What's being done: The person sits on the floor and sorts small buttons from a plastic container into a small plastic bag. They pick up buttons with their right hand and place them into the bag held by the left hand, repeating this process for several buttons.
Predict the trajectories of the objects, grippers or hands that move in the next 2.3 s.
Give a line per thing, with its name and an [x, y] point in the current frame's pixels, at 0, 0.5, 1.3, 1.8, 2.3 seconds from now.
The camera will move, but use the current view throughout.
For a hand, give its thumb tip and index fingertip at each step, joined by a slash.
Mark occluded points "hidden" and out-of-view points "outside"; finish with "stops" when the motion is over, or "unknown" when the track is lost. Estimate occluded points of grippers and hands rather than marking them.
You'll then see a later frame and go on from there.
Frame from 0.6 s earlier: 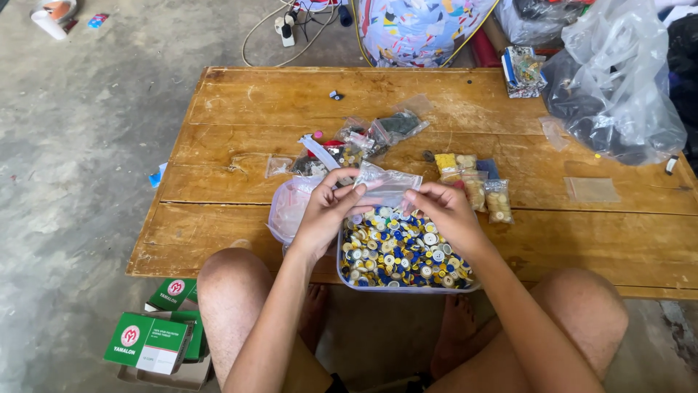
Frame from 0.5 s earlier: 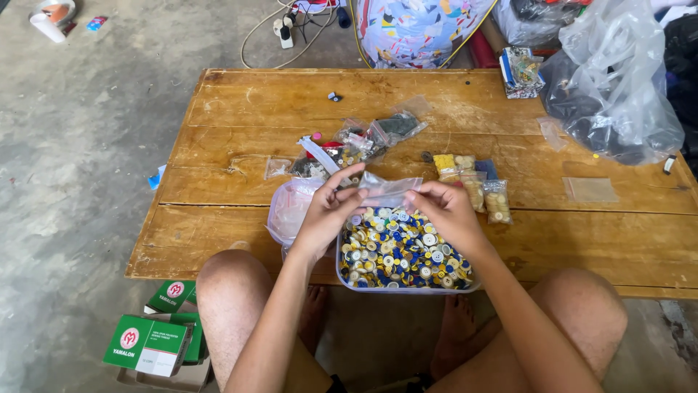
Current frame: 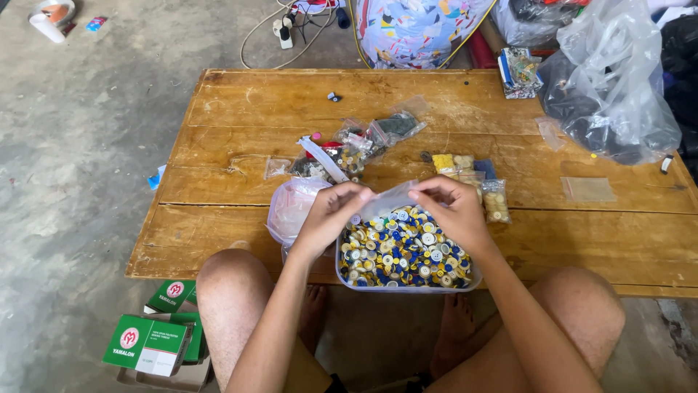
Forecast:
small clear plastic zip bag: [387, 201] [394, 218] [412, 224] [393, 242] [370, 241]
left hand: [370, 192]/[377, 196] [398, 219]/[404, 219] [387, 219]/[390, 208] [386, 222]/[391, 217] [382, 205]/[394, 201]
right hand: [414, 196]/[412, 189] [397, 217]/[389, 212] [399, 217]/[392, 209] [404, 206]/[396, 206] [395, 230]/[391, 225]

